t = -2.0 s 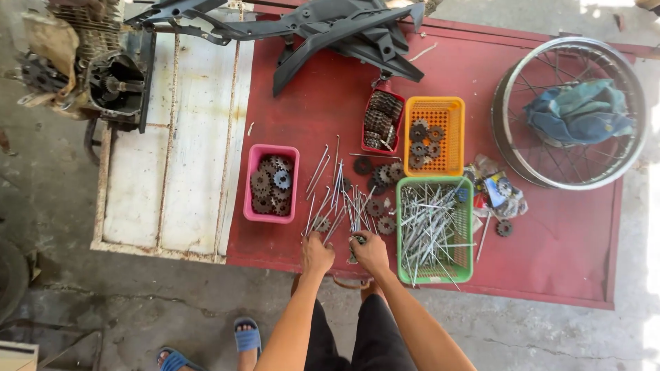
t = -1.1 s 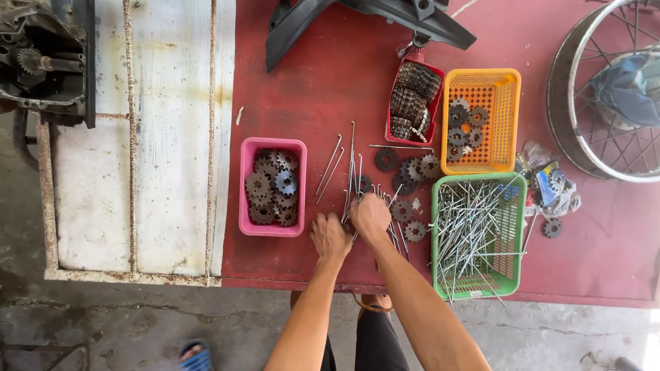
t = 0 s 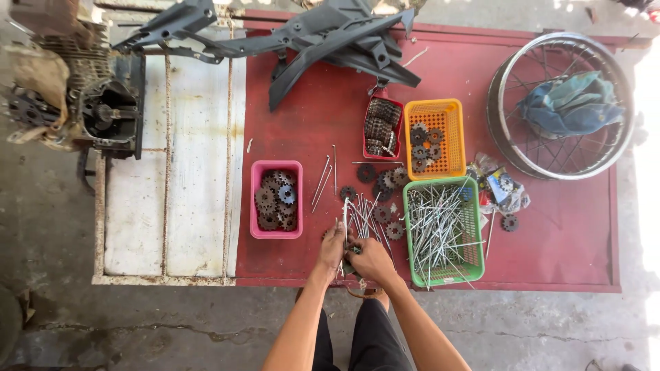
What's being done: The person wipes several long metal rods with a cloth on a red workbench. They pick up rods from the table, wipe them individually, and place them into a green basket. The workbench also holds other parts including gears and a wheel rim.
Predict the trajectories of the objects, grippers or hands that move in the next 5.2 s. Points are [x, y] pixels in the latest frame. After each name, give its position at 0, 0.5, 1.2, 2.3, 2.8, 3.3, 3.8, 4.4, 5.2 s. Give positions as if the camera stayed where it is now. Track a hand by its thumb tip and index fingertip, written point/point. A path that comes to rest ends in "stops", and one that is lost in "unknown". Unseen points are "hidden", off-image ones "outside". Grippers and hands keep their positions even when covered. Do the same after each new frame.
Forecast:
olive-green cloth rag: [353, 256] [417, 274] outside [434, 340] outside [502, 283] [441, 326] [467, 335] [533, 313]
bunch of long metal rods: [343, 233] [366, 243] [356, 226] [354, 191] [337, 189] [387, 232] [370, 270] [389, 232] [393, 227]
left hand: [339, 224]/[351, 232] [394, 257]/[405, 262] [395, 263]/[391, 250] [377, 203]/[381, 195] [340, 191]/[352, 185] [427, 287]/[444, 302] [399, 337]/[404, 346] [437, 324]/[442, 335] [477, 307]/[482, 296]
right hand: [348, 254]/[347, 254] [423, 254]/[410, 244] [452, 366]/[426, 359] [419, 331]/[424, 330] outside [480, 255]/[481, 256] [430, 282]/[404, 228] [453, 308]/[436, 301] [574, 298]/[550, 315]

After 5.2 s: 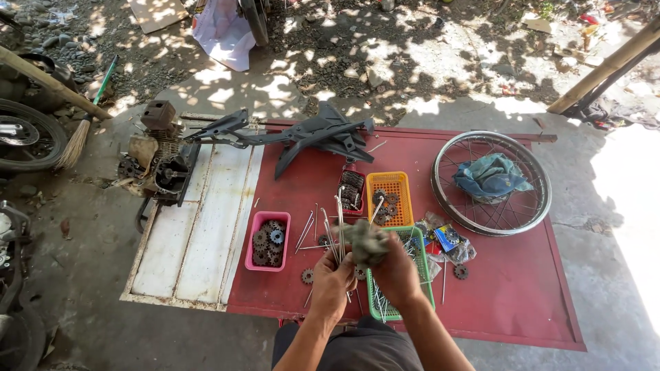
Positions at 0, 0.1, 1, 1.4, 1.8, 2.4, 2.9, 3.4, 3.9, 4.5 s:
olive-green cloth rag: [365, 243] [356, 248] [328, 222] [353, 200] [327, 220] [356, 201] [321, 226] [323, 226] [314, 226] [345, 204]
bunch of long metal rods: [339, 248] [337, 247] [302, 231] [318, 233] [314, 210] [326, 234] [303, 210] [312, 220] [289, 220] [319, 245]
left hand: [351, 256]/[355, 251] [351, 256]/[356, 249] [313, 249]/[317, 246] [326, 251]/[331, 249] [335, 239]/[336, 223] [334, 255]/[339, 255] [325, 237]/[329, 223] [328, 246]/[329, 239] [318, 243]/[313, 232] [327, 261]/[334, 262]
right hand: [385, 235]/[372, 243] [357, 247]/[346, 250] [331, 223]/[326, 214] [370, 185]/[353, 192] [340, 209]/[327, 211] [370, 189]/[354, 194] [336, 218]/[320, 219] [337, 208]/[324, 212] [312, 229]/[308, 222] [355, 195]/[344, 193]

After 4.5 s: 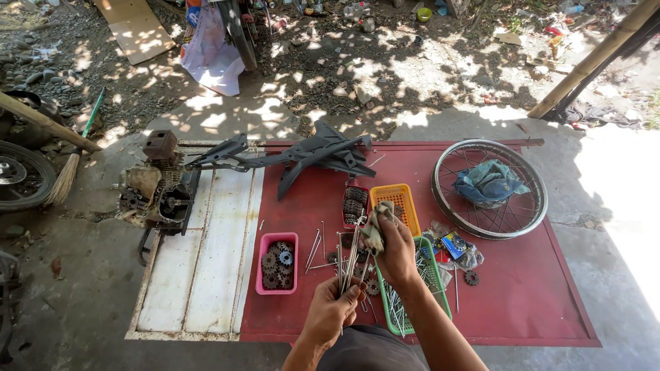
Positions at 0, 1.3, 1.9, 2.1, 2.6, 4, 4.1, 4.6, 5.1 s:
olive-green cloth rag: [374, 229] [355, 262] [350, 259] [365, 238] [339, 251] [435, 294] [436, 293] [432, 257] [355, 243]
bunch of long metal rods: [346, 271] [330, 255] [328, 258] [336, 271] [317, 261] [413, 270] [413, 270] [405, 274] [333, 252]
left hand: [357, 288]/[363, 288] [353, 282]/[349, 276] [350, 284]/[343, 286] [347, 290]/[353, 291] [329, 281]/[330, 286] [420, 284]/[428, 291] [418, 279]/[427, 286] [412, 278]/[422, 292] [343, 265]/[356, 276]
right hand: [383, 218]/[372, 218] [362, 253]/[348, 260] [357, 248]/[347, 259] [375, 230]/[357, 236] [349, 241]/[334, 247] [435, 289]/[427, 286] [435, 287]/[435, 282] [456, 235]/[429, 248] [362, 238]/[357, 242]

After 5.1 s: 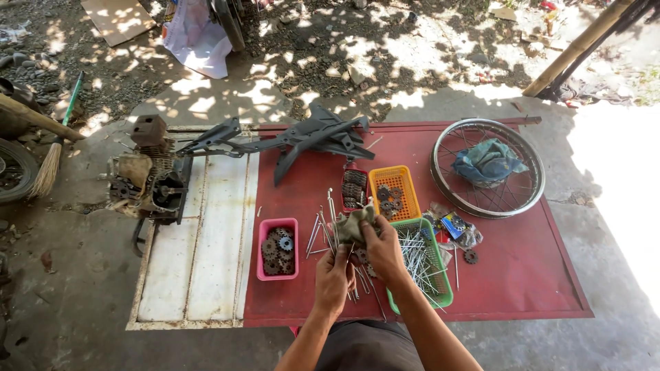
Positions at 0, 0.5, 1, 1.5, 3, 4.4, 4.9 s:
olive-green cloth rag: [354, 226] [310, 238] [347, 217] [364, 235] [371, 213] [374, 223] [333, 258]
bunch of long metal rods: [332, 235] [293, 231] [319, 236] [342, 246] [339, 258] [338, 250] [309, 234]
left hand: [343, 248]/[356, 259] [312, 253]/[316, 248] [340, 256]/[342, 253] [369, 263]/[371, 261] [361, 277]/[366, 274] [359, 277]/[362, 276] [345, 266]/[343, 254]
right hand: [361, 220]/[355, 224] [313, 242]/[303, 238] [355, 212]/[341, 215] [370, 220]/[364, 235] [380, 200]/[359, 209] [390, 202]/[367, 213] [339, 255]/[331, 255]

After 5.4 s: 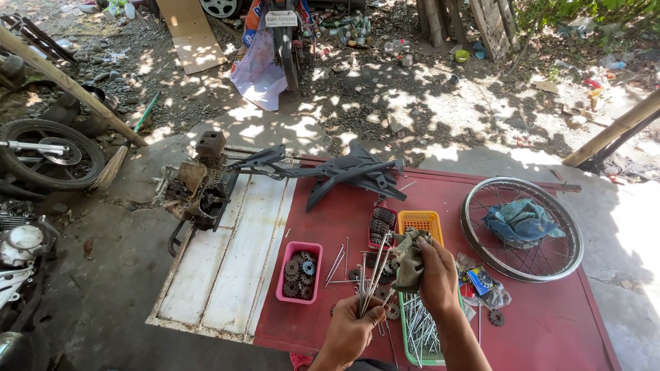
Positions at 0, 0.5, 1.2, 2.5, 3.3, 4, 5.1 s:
olive-green cloth rag: [408, 260] [354, 286] [391, 268] [422, 268] [404, 274] [414, 269] [468, 342]
bunch of long metal rods: [369, 282] [334, 261] [350, 273] [374, 289] [365, 293] [374, 292] [435, 312]
left hand: [384, 311]/[387, 312] [362, 295]/[364, 277] [375, 306]/[371, 304] [379, 317]/[384, 321] [381, 319]/[380, 321] [388, 317]/[390, 318] [435, 326]/[445, 334]
right hand: [424, 241]/[412, 251] [352, 293]/[345, 279] [395, 258]/[376, 261] [429, 256]/[418, 273] [416, 259]/[397, 273] [426, 256]/[410, 272] [468, 329]/[462, 329]

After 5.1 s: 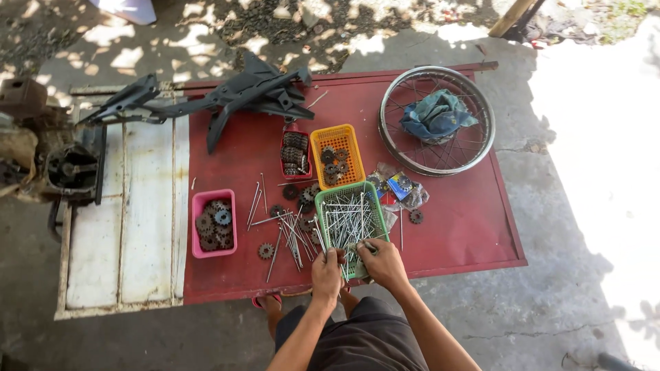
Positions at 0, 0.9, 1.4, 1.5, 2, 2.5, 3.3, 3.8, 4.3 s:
olive-green cloth rag: [363, 258] [292, 250] [265, 243] [271, 235] [283, 245] [312, 261] [249, 227] [218, 263] [276, 224]
bunch of long metal rods: [333, 237] [288, 235] [233, 243] [238, 243] [258, 240] [283, 263] [208, 263] [192, 251] [246, 257]
left hand: [332, 251]/[345, 254] [296, 262]/[303, 274] [243, 258]/[261, 269] [245, 258]/[261, 267] [292, 261]/[290, 255] [310, 277]/[312, 279] [233, 285]/[237, 289] [218, 280]/[223, 266] [255, 289]/[256, 296]
right hand: [360, 247]/[359, 247] [290, 251]/[286, 240] [263, 238]/[259, 234] [270, 233]/[267, 228] [281, 243]/[273, 240] [309, 259]/[303, 258] [257, 213]/[244, 217] [212, 263]/[212, 256] [288, 218]/[274, 217]

